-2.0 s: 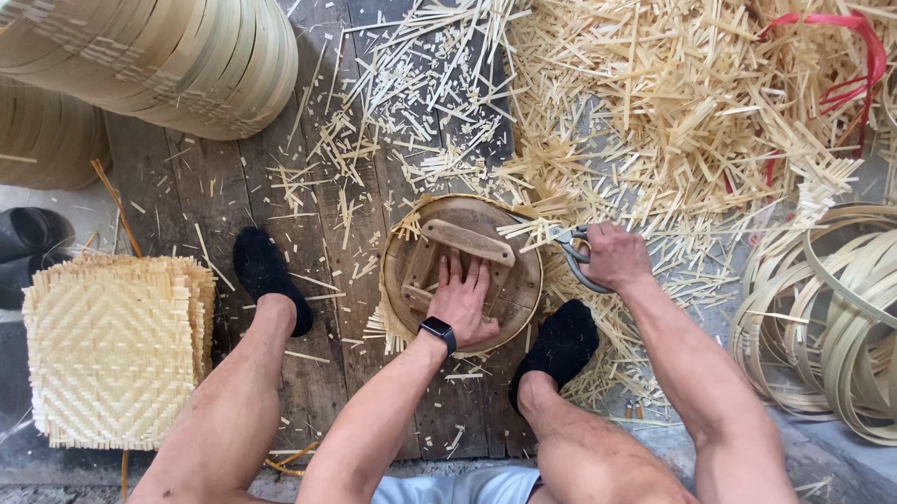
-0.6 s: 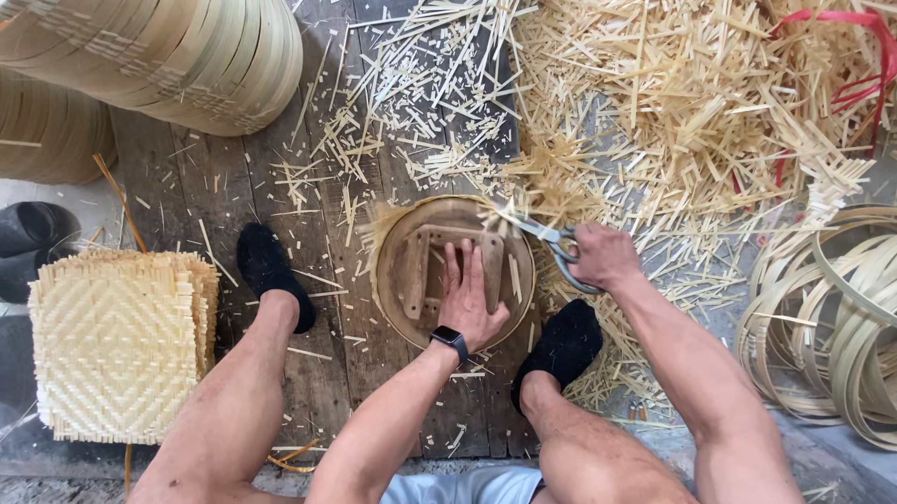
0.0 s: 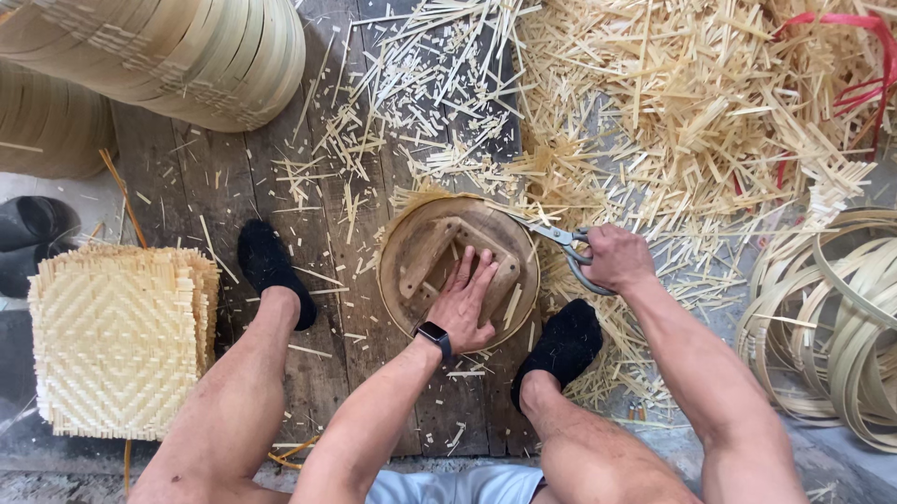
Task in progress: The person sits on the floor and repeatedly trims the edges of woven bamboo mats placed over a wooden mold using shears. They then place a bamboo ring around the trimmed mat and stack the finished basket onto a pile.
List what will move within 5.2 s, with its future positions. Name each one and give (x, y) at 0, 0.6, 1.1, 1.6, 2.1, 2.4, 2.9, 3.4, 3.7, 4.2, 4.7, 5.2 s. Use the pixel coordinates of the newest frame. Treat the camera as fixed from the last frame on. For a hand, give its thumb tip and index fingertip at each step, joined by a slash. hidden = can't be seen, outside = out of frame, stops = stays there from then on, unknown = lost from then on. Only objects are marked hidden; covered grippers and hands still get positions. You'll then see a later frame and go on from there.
grey metal shears: (563, 238) (548, 231) (559, 233) (567, 249) (554, 240) (533, 221) (534, 218) (632, 216) (625, 303) (624, 206) (615, 229) (615, 229)
left hand: (487, 326)/(492, 263) (511, 280)/(456, 243) (504, 307)/(470, 248) (505, 314)/(476, 252) (494, 329)/(484, 261) (493, 334)/(490, 264) (466, 345)/(491, 283) (460, 340)/(481, 300) (461, 335)/(476, 305) (466, 311)/(472, 294) (508, 216)/(501, 209) (498, 193)/(486, 200)
right hand: (586, 249)/(595, 243) (558, 252)/(581, 231) (563, 252)/(593, 237) (569, 274)/(599, 254) (572, 250)/(590, 250) (554, 244)/(579, 226) (549, 243)/(575, 220) (618, 244)/(652, 253) (625, 326)/(633, 317) (604, 224)/(628, 244) (523, 274)/(529, 270) (524, 271)/(529, 273)

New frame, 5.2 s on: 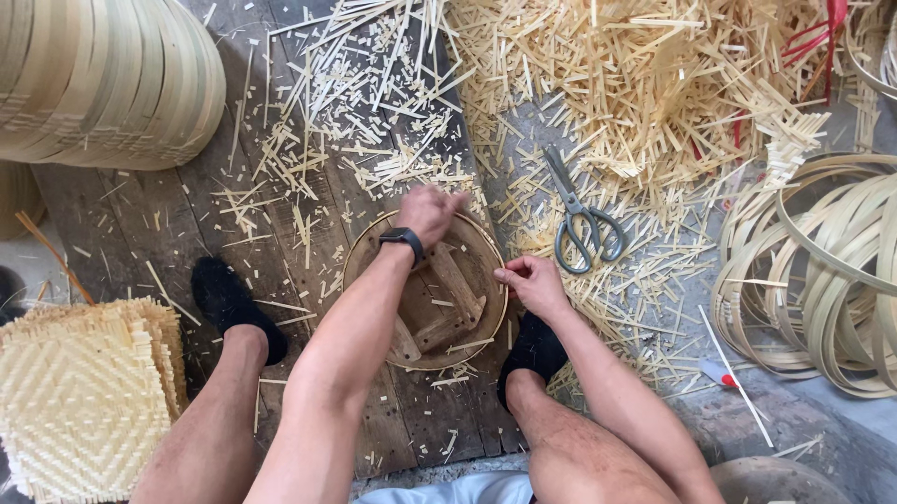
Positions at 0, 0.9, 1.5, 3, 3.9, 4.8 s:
round wooden mold: (426, 288) (430, 293) (438, 267) (504, 289) hidden (425, 250)
round woven bamboo basket: (426, 288) (430, 293) (439, 266) (392, 238) (433, 271) (426, 218)
left hand: (458, 197)/(448, 205) (350, 260)/(349, 281) (386, 315)/(387, 319) (332, 279)/(332, 250) (333, 236)/(339, 241) (428, 324)/(446, 295)
right hand: (498, 272)/(505, 272) (502, 291)/(512, 287) (512, 275)/(519, 266) (582, 266)/(535, 232) (522, 294)/(530, 299) (520, 318)/(522, 305)

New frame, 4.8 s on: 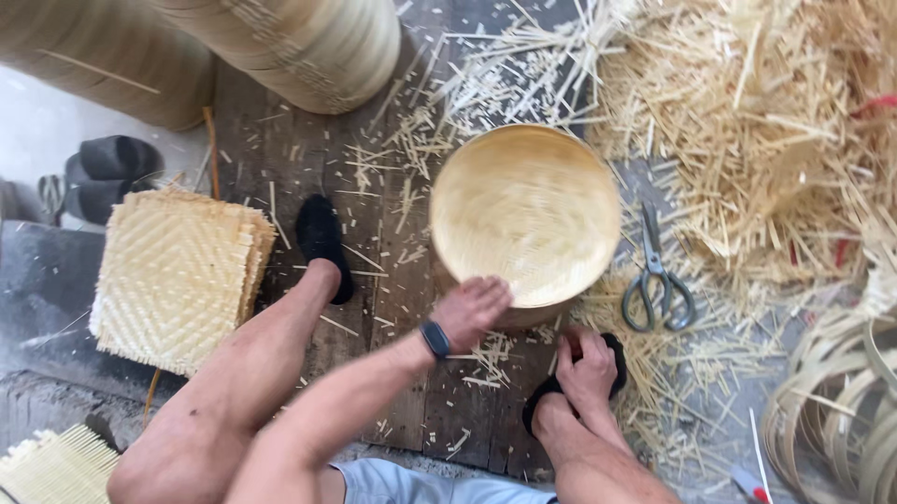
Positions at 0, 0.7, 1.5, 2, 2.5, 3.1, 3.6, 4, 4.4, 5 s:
round woven bamboo basket: (524, 216) outside hidden hidden hidden hidden hidden hidden hidden hidden
square woven bamboo mat: (174, 283) (174, 283) (174, 283) (174, 283) (169, 288) (179, 289) (105, 300) (160, 298) (80, 217) (538, 245)
square woven bamboo mat: hidden hidden hidden hidden hidden hidden (203, 300) (264, 264) (246, 252) (246, 252)
left hand: (486, 309)/(513, 289) outside outside (262, 299)/(188, 271) (256, 290)/(243, 283) (286, 293)/(271, 296) (164, 290)/(165, 290) (218, 269)/(219, 274) (112, 255)/(102, 263) (420, 233)/(423, 220)
right hand: (566, 338)/(572, 328) (567, 323)/(570, 321) (570, 321)/(573, 320) (582, 324)/(585, 320) (588, 319)/(593, 319) (582, 324)/(586, 319) (585, 324)/(588, 319) (588, 325)/(591, 320) (584, 322)/(586, 317) (604, 302)/(614, 284)

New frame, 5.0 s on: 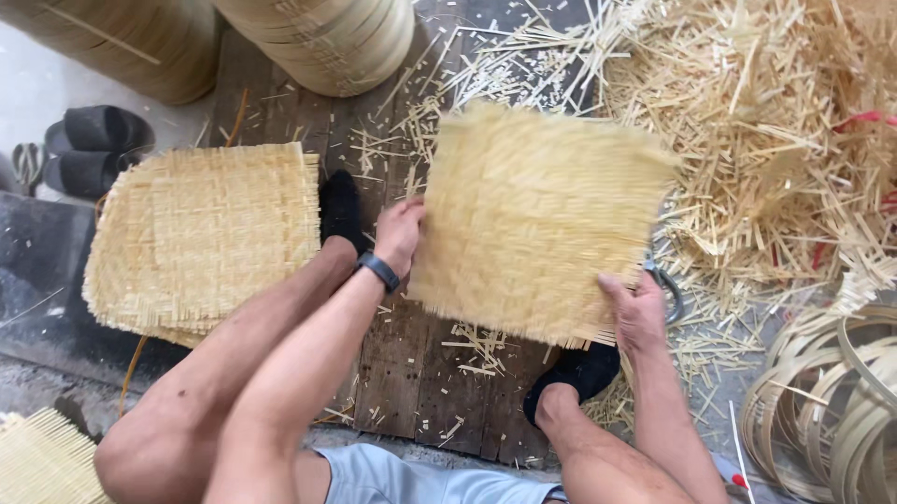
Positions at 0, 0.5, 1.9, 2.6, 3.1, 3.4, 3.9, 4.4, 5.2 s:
square woven bamboo mat: (540, 224) (509, 237) (511, 235) (519, 226) stops
thin bamboo ring: hidden (854, 356) (854, 356) outside (797, 135) (596, 165) (558, 218) (538, 277) (514, 235)
left hand: (424, 208)/(425, 196) (432, 237)/(419, 228) (441, 230)/(423, 217) (477, 177)/(448, 146) (689, 297)/(722, 288) (440, 148)/(459, 166) (429, 159)/(436, 184) (426, 182)/(426, 207) (433, 220)/(429, 208)
right hand: (600, 279)/(610, 264) (555, 274)/(600, 250) (685, 280)/(716, 263) outside outside (880, 180)/(846, 136) (697, 224)/(689, 197) (627, 261)/(621, 221) (587, 249)/(599, 218)

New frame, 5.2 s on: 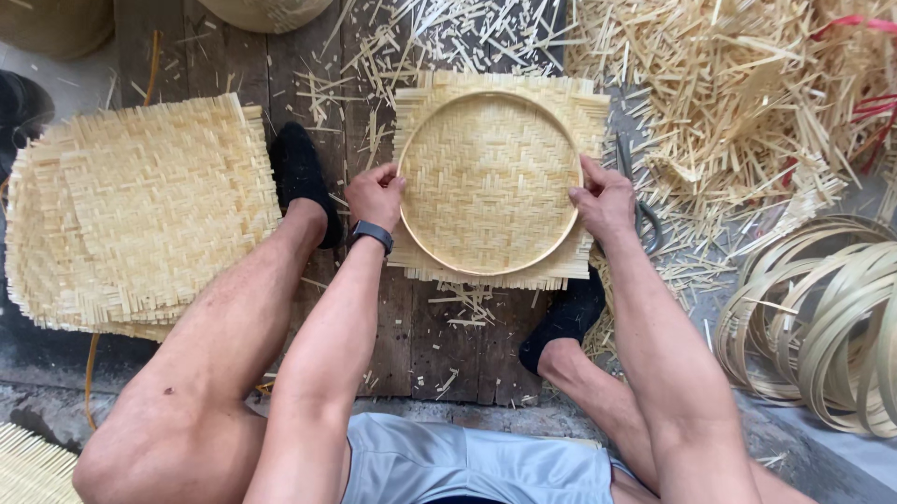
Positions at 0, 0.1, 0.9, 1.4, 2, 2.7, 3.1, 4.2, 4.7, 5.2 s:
square woven bamboo mat: (496, 182) (496, 182) (496, 182) (496, 182) (496, 182) (489, 177) (492, 179) (486, 205) (488, 173) (474, 202)
thin bamboo ring: (491, 183) (487, 179) (487, 182) (486, 181) (489, 179) (489, 194) (491, 191) (485, 207) (488, 175) (474, 205)
left hand: (401, 177)/(395, 163) (401, 178)/(395, 164) (403, 182)/(393, 175) (405, 179)/(395, 174) (403, 179)/(396, 171) (478, 101)/(483, 99) (486, 93)/(474, 112) (441, 109)/(430, 143) (378, 156)/(379, 180) (379, 168)/(392, 182)
right hand: (571, 191)/(582, 155) (570, 191)/(581, 159) (570, 189)/(579, 176) (568, 189)/(578, 177) (551, 184)/(575, 161) (438, 272)/(445, 222) (503, 95)/(504, 92) (552, 127)/(542, 156) (692, 150)/(701, 170) (569, 201)/(561, 207)

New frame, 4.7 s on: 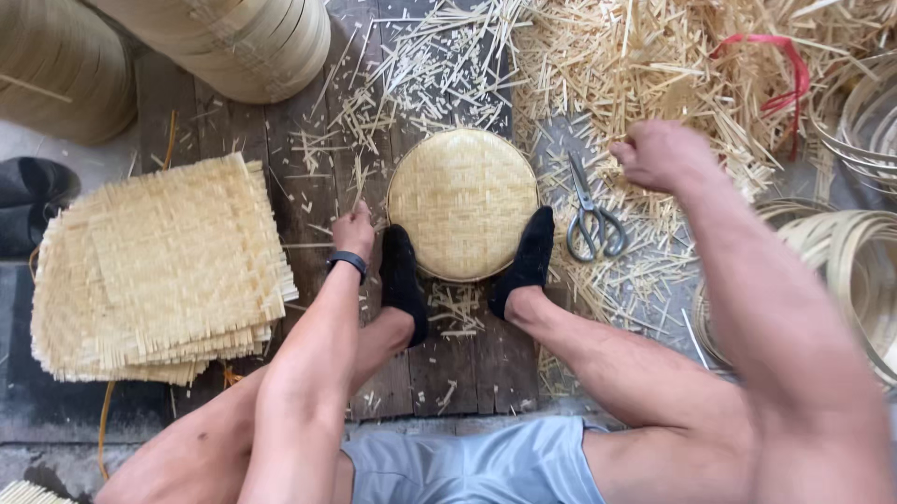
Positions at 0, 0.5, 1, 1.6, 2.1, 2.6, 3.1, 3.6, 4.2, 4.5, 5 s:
grey metal shears: (587, 204) (587, 204) (587, 204) (587, 204) (587, 204) (574, 219) (552, 229) (541, 211) (531, 205) (541, 210) (537, 215)
round wooden mold: hidden hidden (482, 194) (467, 225) (465, 237) (467, 230) (462, 227) (463, 229) (461, 229) (461, 232) (455, 234)
square woven bamboo mat: (462, 204) (454, 231) (482, 204) (466, 231) (463, 244) (465, 236) (461, 234) (462, 235) (458, 237) stops
thin bamboo ring: (462, 206) (454, 234) (482, 207) (466, 231) (463, 244) (465, 236) (460, 234) (462, 235) (458, 235) (458, 238) (452, 239)
left hand: (364, 201)/(367, 223) (366, 212)/(380, 224) (350, 163)/(391, 170) (459, 237)/(411, 217) (445, 242)/(425, 206) (514, 230)/(470, 189) (508, 238)/(483, 189) (505, 247)/(486, 191) (490, 269)/(499, 211) (482, 278)/(504, 225) (506, 246)/(463, 217)
right hand: (615, 149)/(629, 165) (533, 214)/(529, 222) (599, 163)/(560, 167) (486, 212)/(492, 172) (487, 234)/(496, 200) (576, 262)/(597, 242) (559, 249)/(576, 231) (546, 226)/(573, 216) (541, 221)/(563, 220) (549, 225)/(569, 213) (548, 232)/(566, 214)

